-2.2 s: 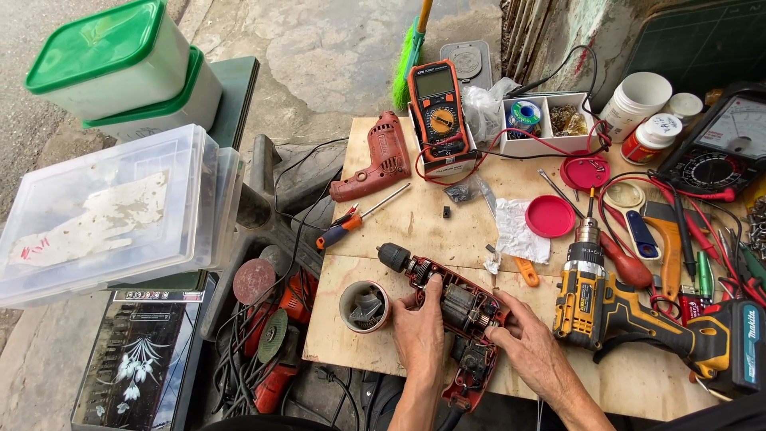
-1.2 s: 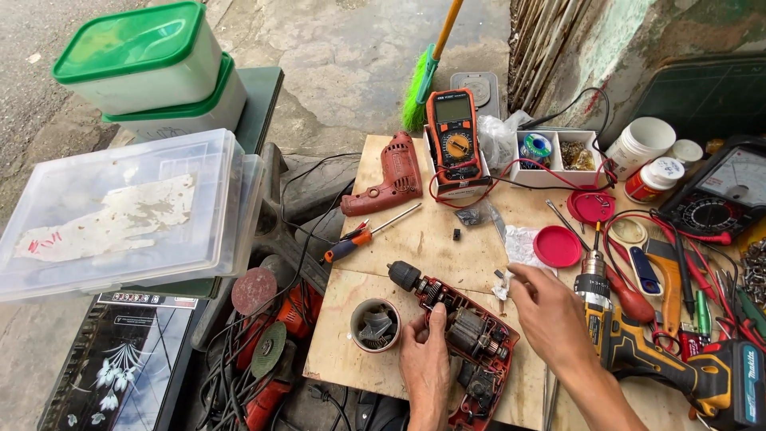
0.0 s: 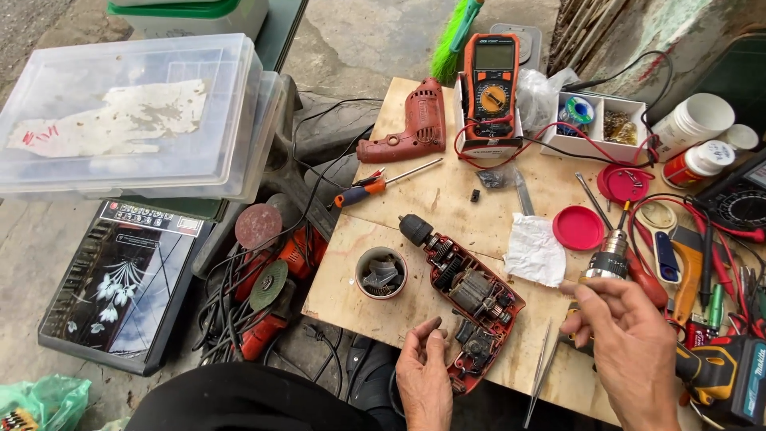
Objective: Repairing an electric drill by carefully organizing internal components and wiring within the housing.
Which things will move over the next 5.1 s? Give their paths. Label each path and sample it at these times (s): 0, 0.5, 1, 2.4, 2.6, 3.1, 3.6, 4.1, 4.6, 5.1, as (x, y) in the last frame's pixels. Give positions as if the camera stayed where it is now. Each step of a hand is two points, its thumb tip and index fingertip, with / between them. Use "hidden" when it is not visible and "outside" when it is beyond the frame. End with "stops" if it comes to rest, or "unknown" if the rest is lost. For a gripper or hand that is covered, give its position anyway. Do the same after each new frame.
white paper tissue: (535, 251) (535, 251) (554, 233) (535, 249) stops
left hand: (436, 331)/(442, 321) (432, 322)/(436, 333) (434, 316)/(449, 323) (443, 324)/(443, 329) (463, 329)/(463, 326) (472, 347)/(477, 344) (480, 360)/(485, 333) (480, 361)/(484, 331) (473, 357)/(466, 333) (476, 349)/(475, 326)
right hand: (579, 289)/(578, 288) (541, 310)/(532, 308) (544, 280)/(559, 244) (526, 351)/(513, 346) (504, 346)/(498, 339) (501, 351)/(500, 351) (502, 347)/(500, 356) (502, 342)/(501, 350) (492, 342)/(495, 335) (498, 332)/(496, 344)

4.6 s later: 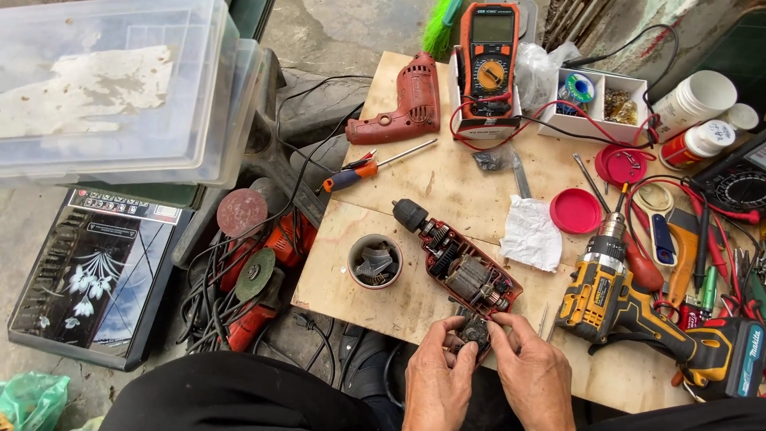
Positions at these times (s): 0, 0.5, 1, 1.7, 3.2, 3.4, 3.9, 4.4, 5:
black trigger switch assembly with wires: (474, 330) (475, 330) (475, 328) (479, 323) (484, 317) (484, 318) (486, 318) (488, 322) (486, 327)
left hand: (472, 347)/(465, 322) (475, 339)/(474, 315) (485, 338)/(483, 315) (471, 315)/(476, 304) (496, 325)/(493, 300) (498, 324)/(496, 300) (499, 326)/(496, 302) (497, 328)/(501, 310) (489, 315)/(494, 302)

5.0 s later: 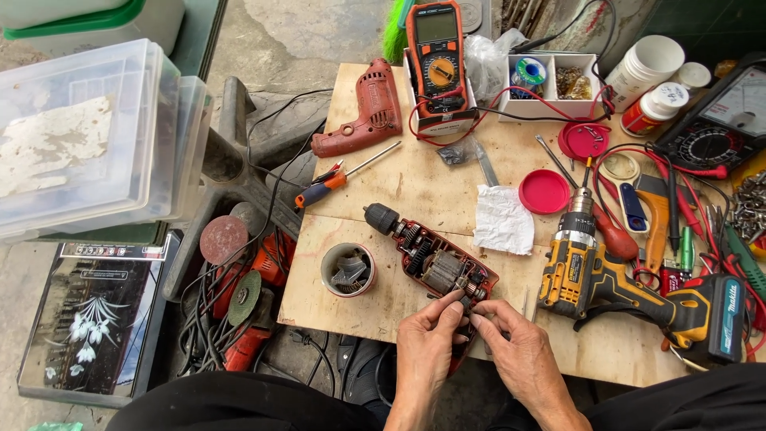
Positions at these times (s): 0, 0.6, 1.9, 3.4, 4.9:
left hand: (458, 304)/(465, 290) (446, 302)/(443, 286) (464, 310)/(465, 296) (469, 321)/(471, 303) (469, 323)/(467, 310)
right hand: (475, 320)/(470, 316) (481, 313)/(476, 311) (475, 317)/(467, 319) (516, 316)/(508, 300) (483, 308)/(484, 286)

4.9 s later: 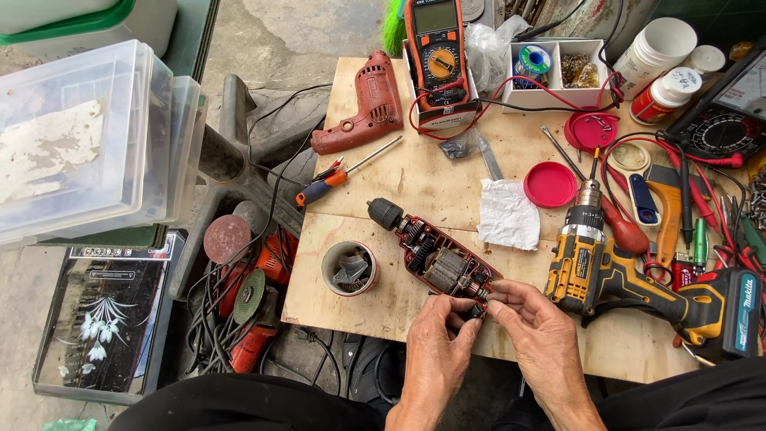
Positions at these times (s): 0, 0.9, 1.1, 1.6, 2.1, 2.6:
right hand: (490, 306)/(491, 284) (486, 303)/(492, 288) (485, 305)/(491, 290) (484, 310)/(481, 292) (513, 306)/(495, 299) (490, 321)/(486, 305)

